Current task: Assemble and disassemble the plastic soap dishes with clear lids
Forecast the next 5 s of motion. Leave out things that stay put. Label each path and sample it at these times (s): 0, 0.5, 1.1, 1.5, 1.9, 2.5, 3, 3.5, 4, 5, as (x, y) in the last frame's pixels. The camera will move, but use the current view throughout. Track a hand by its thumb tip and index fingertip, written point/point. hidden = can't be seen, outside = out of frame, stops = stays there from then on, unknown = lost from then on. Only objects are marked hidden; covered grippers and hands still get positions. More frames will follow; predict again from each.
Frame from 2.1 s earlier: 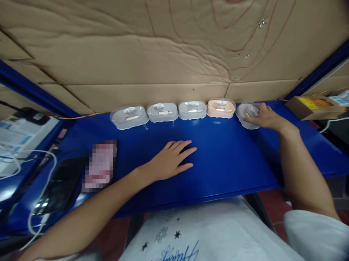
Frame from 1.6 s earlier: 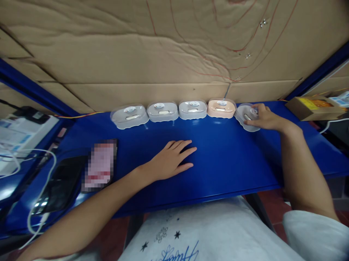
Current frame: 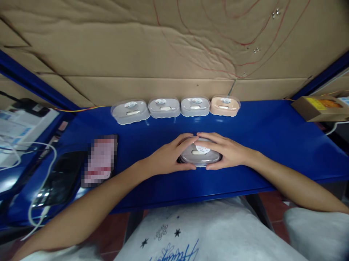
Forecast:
grey soap dish with clear lid: (200, 153) (199, 153) (204, 154) (227, 134) (249, 124) (253, 107) stops
clear soap dish lid: (130, 109) (130, 109) (130, 109) (130, 109) (130, 109) (130, 109) (130, 109) (130, 110) (135, 120) (194, 146)
grey slotted soap dish tray: (131, 115) (131, 115) (131, 115) (131, 115) (131, 115) (131, 115) (131, 115) (131, 114) (136, 123) (195, 150)
left hand: (195, 169)/(200, 137) (195, 170)/(200, 138) (196, 171)/(202, 141) (195, 169)/(202, 145) (195, 169)/(200, 148) (195, 169)/(199, 150) (165, 125)/(159, 105) (156, 122)/(143, 102) (157, 128)/(150, 109) (193, 162)/(204, 145)
right hand: (207, 168)/(194, 142) (206, 167)/(193, 142) (212, 168)/(197, 145) (237, 147)/(226, 129) (257, 132)/(250, 116) (255, 113)/(255, 101) (242, 118)/(244, 102) (226, 127)/(224, 109) (220, 133)/(215, 119) (204, 162)/(194, 138)

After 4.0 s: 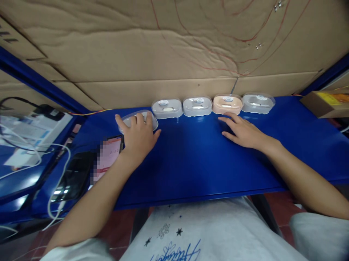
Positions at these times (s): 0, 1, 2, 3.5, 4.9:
clear soap dish lid: (139, 121) (194, 146) (195, 139) (196, 139) (195, 151)
grey slotted soap dish tray: (139, 125) (195, 150) (195, 144) (195, 143) (194, 154)
left hand: (160, 128)/(153, 111) (195, 162)/(205, 145) (111, 156)/(107, 145) (132, 152)/(116, 146) (192, 173)/(186, 129)
right hand: (222, 132)/(217, 118) (206, 162)/(195, 137) (208, 156)/(199, 135) (209, 156)/(199, 135) (208, 168)/(198, 147)

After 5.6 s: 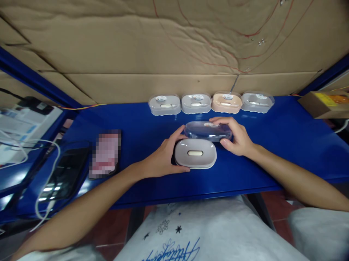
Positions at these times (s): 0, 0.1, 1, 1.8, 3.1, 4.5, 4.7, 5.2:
clear soap dish lid: (208, 130) (207, 127) hidden (197, 127) (195, 124) stops
grey slotted soap dish tray: (196, 154) (196, 154) (193, 142) (199, 158) (198, 157) (198, 149) (200, 146) (205, 132)
left hand: (190, 171)/(184, 125) (189, 172)/(187, 129) (189, 162)/(186, 129) (191, 178)/(196, 145) (192, 179)/(194, 138) (191, 174)/(185, 129) (192, 173)/(183, 126) (189, 183)/(199, 156)
right hand: (216, 143)/(211, 125) (213, 137)/(212, 121) (208, 156)/(197, 135) (210, 138)/(202, 121) (205, 174)/(194, 152) (205, 172)/(198, 145) (206, 166)/(200, 141) (208, 150)/(207, 127)

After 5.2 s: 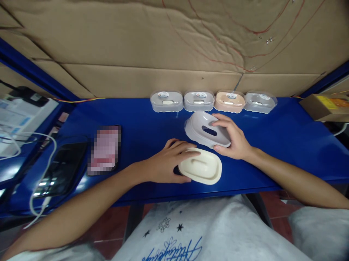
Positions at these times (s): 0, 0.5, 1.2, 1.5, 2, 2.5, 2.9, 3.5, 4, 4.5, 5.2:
clear soap dish lid: (200, 122) (200, 122) (200, 122) (200, 122) (200, 122) (196, 122) (192, 124) (188, 124) (186, 122) (186, 122) (156, 124)
grey slotted soap dish tray: (208, 130) (201, 138) (200, 141) (198, 145) (198, 146) (197, 147) (196, 148) (193, 148) (184, 147) (182, 147) (177, 152)
cream soap dish base: (200, 166) (202, 179) (204, 180) (203, 181) (202, 182) (202, 182) (202, 182) (201, 183) (192, 182) (178, 181) (172, 188)
left hand: (190, 181)/(201, 155) (190, 194)/(201, 169) (191, 193)/(199, 174) (193, 193)/(199, 176) (196, 183)/(202, 161) (188, 152)/(191, 138) (197, 194)/(207, 164) (196, 184)/(204, 158) (188, 169)/(193, 146) (180, 165)/(188, 152) (169, 132)/(163, 128)
right hand: (211, 149)/(210, 125) (204, 157)/(200, 136) (205, 160)/(199, 140) (204, 166)/(195, 143) (206, 162)/(194, 139) (209, 141)/(202, 129) (208, 146)/(199, 133) (205, 148)/(195, 133) (204, 149)/(194, 132) (204, 149)/(195, 137) (203, 152)/(194, 139)

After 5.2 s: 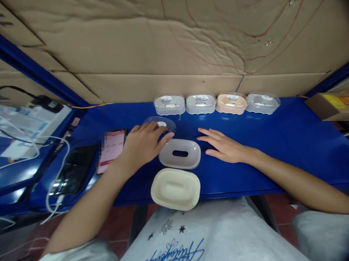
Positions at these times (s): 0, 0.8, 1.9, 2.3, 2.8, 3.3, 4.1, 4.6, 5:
clear soap dish lid: (159, 126) (139, 111) stops
grey slotted soap dish tray: (180, 154) (180, 154) (169, 135) (147, 126) (141, 126) stops
cream soap dish base: (176, 188) (176, 188) (176, 188) (176, 188) (175, 179) (164, 147) (140, 147) (139, 150) (143, 151)
clear soap dish lid: (170, 103) (170, 103) (170, 103) (170, 103) (170, 103) (170, 103) (167, 103) (171, 111) (192, 151)
grey slotted soap dish tray: (170, 107) (170, 107) (170, 107) (170, 107) (170, 107) (170, 107) (167, 108) (172, 115) (193, 155)
left hand: (172, 134)/(166, 130) (160, 125)/(155, 114) (186, 172)/(189, 153) (171, 141)/(168, 133) (182, 184)/(190, 162) (162, 146)/(169, 144) (169, 145)/(173, 142) (174, 145)/(176, 144) (192, 168)/(195, 134)
right hand: (205, 154)/(197, 140) (205, 155)/(197, 141) (205, 155)/(196, 141) (205, 154)/(197, 142) (205, 154)/(196, 141) (206, 155)/(196, 141) (163, 111)/(160, 96) (168, 123)/(168, 104) (195, 166)/(188, 143)

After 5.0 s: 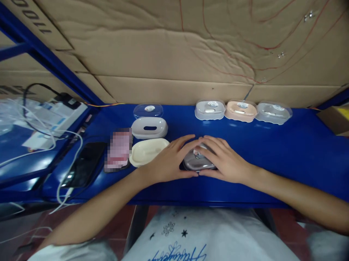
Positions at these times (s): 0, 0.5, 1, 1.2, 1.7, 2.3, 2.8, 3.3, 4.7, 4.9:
clear soap dish lid: (198, 156) (214, 138) (214, 137) (213, 137) (216, 136) (216, 136) (216, 136) (216, 136) (180, 112) (178, 111)
grey slotted soap dish tray: (198, 160) (202, 157) (207, 175) (207, 175) (205, 168) (206, 164) (214, 144) (208, 153) (182, 129) (181, 126)
cream soap dish base: hidden hidden hidden hidden hidden (203, 178) (206, 178) (212, 192) (204, 163) (202, 156)
left hand: (196, 173)/(201, 140) (195, 175)/(196, 133) (193, 193)/(206, 173) (193, 192)/(206, 169) (193, 183)/(203, 153) (192, 179)/(203, 152) (190, 189)/(206, 166) (196, 208)/(205, 185) (199, 177)/(197, 161) (195, 165)/(194, 154)
right hand: (199, 171)/(193, 148) (208, 162)/(207, 135) (210, 150)/(209, 131) (211, 148)/(209, 131) (204, 189)/(197, 148) (206, 180)/(200, 150) (212, 158)/(209, 138) (208, 170)/(203, 148) (185, 131)/(177, 124) (183, 127)/(177, 117)

